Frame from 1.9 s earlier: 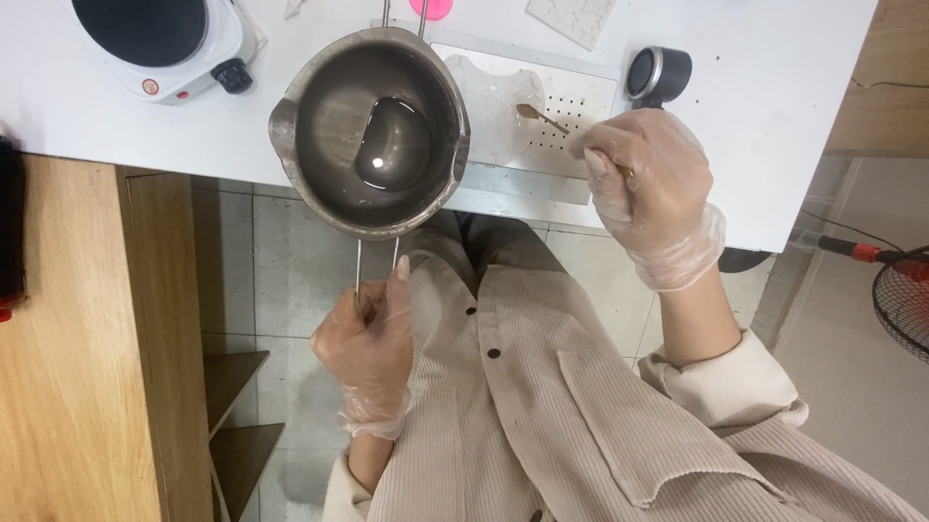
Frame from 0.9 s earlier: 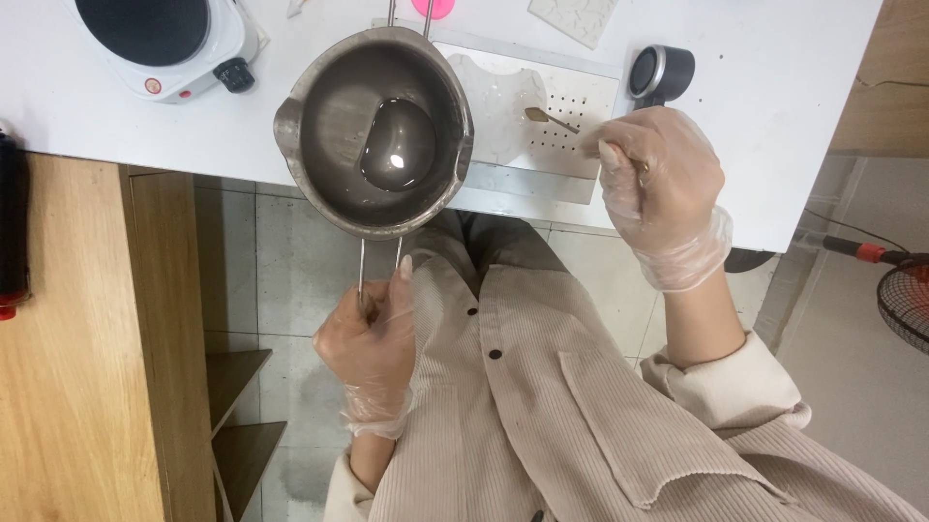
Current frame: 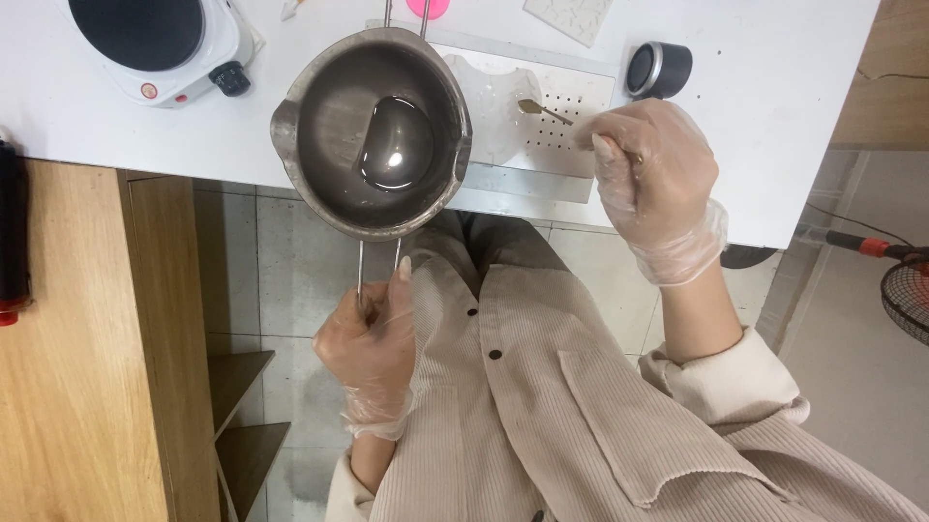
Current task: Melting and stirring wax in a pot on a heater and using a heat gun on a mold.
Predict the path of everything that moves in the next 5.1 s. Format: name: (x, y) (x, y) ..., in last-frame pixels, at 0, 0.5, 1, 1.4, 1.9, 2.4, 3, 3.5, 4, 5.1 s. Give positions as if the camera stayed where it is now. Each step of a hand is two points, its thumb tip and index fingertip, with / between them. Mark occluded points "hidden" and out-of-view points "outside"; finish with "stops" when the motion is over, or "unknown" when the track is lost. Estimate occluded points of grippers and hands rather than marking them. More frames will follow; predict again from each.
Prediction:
long gold spoon: (569, 122) (575, 123) (576, 118) (576, 124) (574, 119) (568, 133) (575, 117) (577, 116) (577, 105) (572, 106)
right hand: (590, 131)/(595, 135) (593, 131)/(600, 136) (613, 124)/(609, 137) (593, 131)/(598, 136) (592, 131)/(597, 133) (581, 141)/(593, 146) (591, 123)/(596, 132) (595, 125)/(600, 132) (599, 112)/(599, 121) (577, 96)/(592, 107)

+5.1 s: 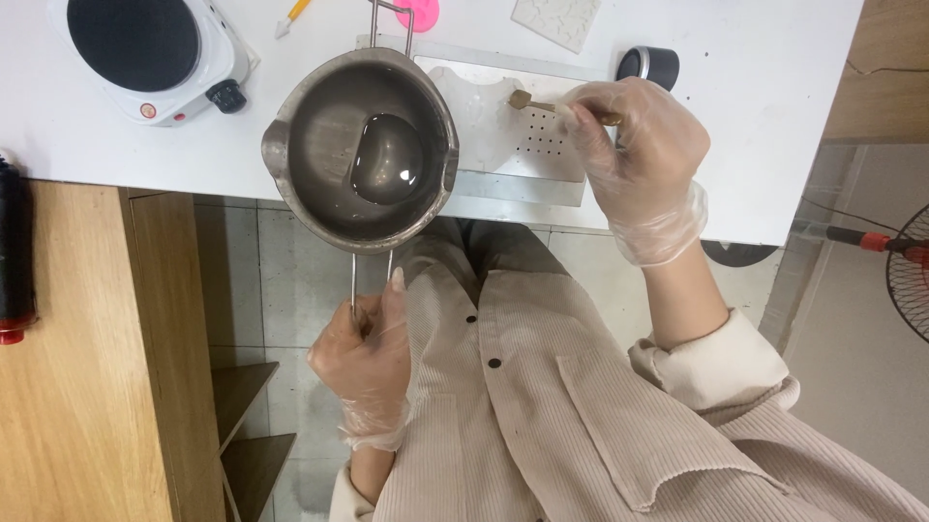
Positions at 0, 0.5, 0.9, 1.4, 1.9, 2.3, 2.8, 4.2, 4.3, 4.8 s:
stainless steel melting pot: (364, 151) (362, 150) (362, 148) (360, 146) (358, 146) (354, 146) (355, 146) (455, 87) (446, 87) (404, 106)
long gold spoon: (560, 109) (550, 107) (549, 109) (559, 106) (549, 109) (549, 112) (551, 124) (585, 81) (595, 75) (606, 87)
left hand: (398, 282)/(387, 313) (395, 283)/(384, 311) (394, 281)/(382, 312) (393, 281)/(383, 314) (393, 283)/(383, 312) (390, 281)/(382, 312) (389, 281)/(381, 313) (450, 228)/(431, 267) (443, 229)/(424, 267) (415, 247)/(404, 279)
right hand: (565, 99)/(581, 110) (545, 93)/(563, 101) (544, 93)/(567, 106) (565, 89)/(583, 104) (545, 90)/(569, 105) (545, 91)/(570, 106) (544, 110)/(565, 116) (660, 38)/(611, 74) (677, 33)/(622, 72) (685, 49)/(635, 78)

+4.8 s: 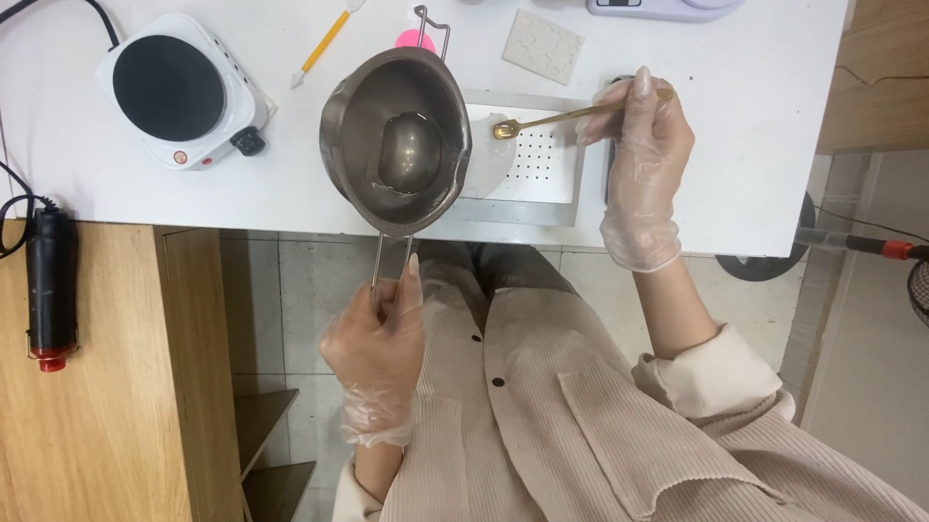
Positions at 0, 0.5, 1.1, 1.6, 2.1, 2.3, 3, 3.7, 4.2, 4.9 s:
stainless steel melting pot: (396, 142) (397, 150) (392, 156) stops
long gold spoon: (581, 113) (579, 119) (574, 136) (581, 119) (584, 122) (584, 117) (580, 112) (585, 101) stops
left hand: (411, 269)/(403, 299) (411, 275)/(401, 309) (407, 280)/(398, 312) stops
right hand: (647, 76)/(607, 103) (629, 105)/(601, 118) (617, 108)/(597, 125) (625, 89)/(607, 104) (632, 88)/(611, 103) (628, 85)/(608, 99) (624, 76)/(605, 95) (639, 58)/(615, 85) (642, 58)/(620, 82) (633, 68)/(612, 91)

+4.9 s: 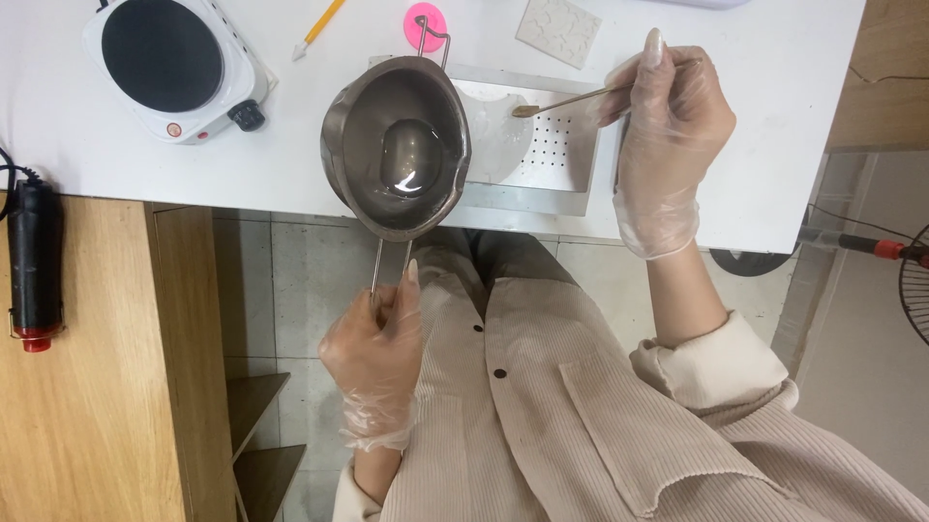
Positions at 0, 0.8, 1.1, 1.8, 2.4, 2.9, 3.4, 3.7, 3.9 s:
stainless steel melting pot: (398, 148) (396, 148) (393, 148) (356, 155) (340, 206) (352, 248) (217, 221) (151, 145) (99, 38)
long gold spoon: (602, 90) (596, 89) (608, 78) (590, 81) (623, 78) (423, 278) (271, 285) (199, 179) (140, 75)
left hand: (410, 273)/(399, 310) (410, 274)/(397, 310) (409, 276)/(397, 310) (389, 283)/(382, 318) (387, 312)/(388, 334) (399, 330)/(408, 354) (297, 305)/(320, 324) (253, 240)/(283, 269) (206, 146)/(234, 174)
right hand: (650, 52)/(626, 77) (644, 47)/(622, 71) (673, 36)/(639, 73) (651, 30)/(625, 59) (734, 35)/(667, 68) (480, 271)/(457, 266) (341, 296)/(326, 282) (276, 274)/(259, 253) (301, 271)/(282, 249)

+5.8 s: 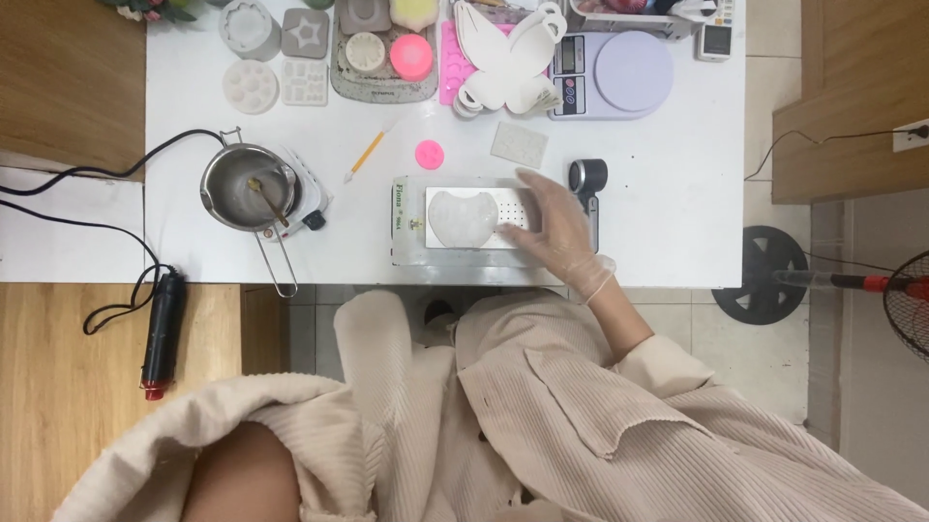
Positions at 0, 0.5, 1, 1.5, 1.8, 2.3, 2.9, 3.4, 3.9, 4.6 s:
black handheld blower: (588, 196) (588, 196) (594, 191) (600, 183) (609, 193) (624, 203) (552, 220) (557, 217) (565, 218) (555, 225)
left hand: outside/(750, 196) (484, 317)/(444, 319) (465, 298)/(435, 310) (448, 297)/(418, 303) (446, 288)/(425, 288) (495, 269)/(448, 202) (499, 263)/(458, 195) (495, 261)/(456, 194) stops
right hand: (499, 231)/(523, 173) (576, 216)/(596, 215) (583, 209)/(600, 207) (590, 200)/(604, 202) (597, 208)/(603, 204) (596, 219)/(616, 199) (538, 244)/(567, 218) (547, 241)/(575, 215) (559, 243)/(583, 217) (562, 252)/(573, 211)

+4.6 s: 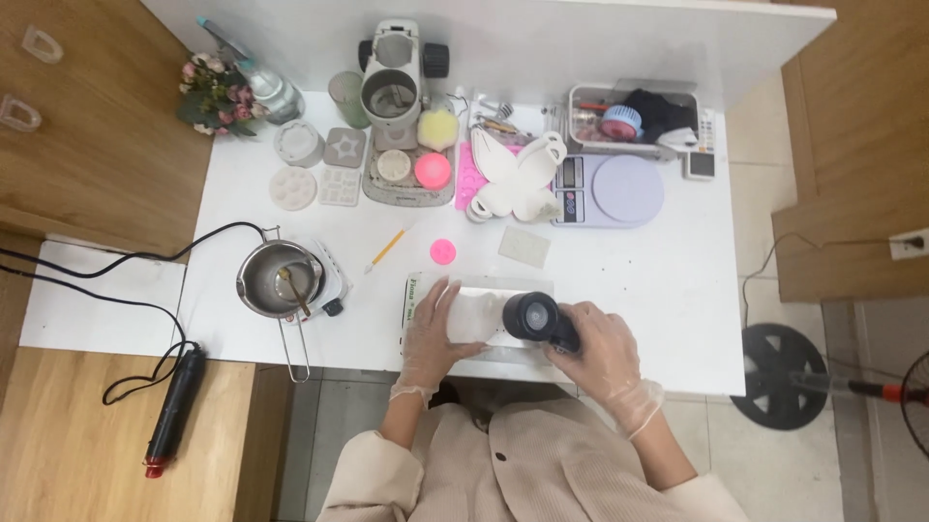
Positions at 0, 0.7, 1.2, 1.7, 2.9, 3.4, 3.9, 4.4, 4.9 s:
black handheld blower: (541, 322) (537, 300) (499, 309) (485, 314) (503, 307) (501, 310) (503, 308) (525, 315) (511, 295)
left hand: (486, 350)/(454, 283) (483, 356)/(454, 287) (470, 344)/(445, 277) (466, 337)/(447, 269) (468, 335)/(449, 269) (470, 331)/(446, 265) (470, 323)/(448, 262) (485, 329)/(461, 269) (491, 336)/(463, 278)
right hand: (549, 347)/(560, 310) (544, 325)/(555, 293) (493, 338)/(516, 317) (472, 338)/(500, 322) (487, 329)/(514, 318) (483, 329)/(510, 321) (486, 331)/(514, 317) (507, 335)/(538, 324) (496, 318)/(527, 302)

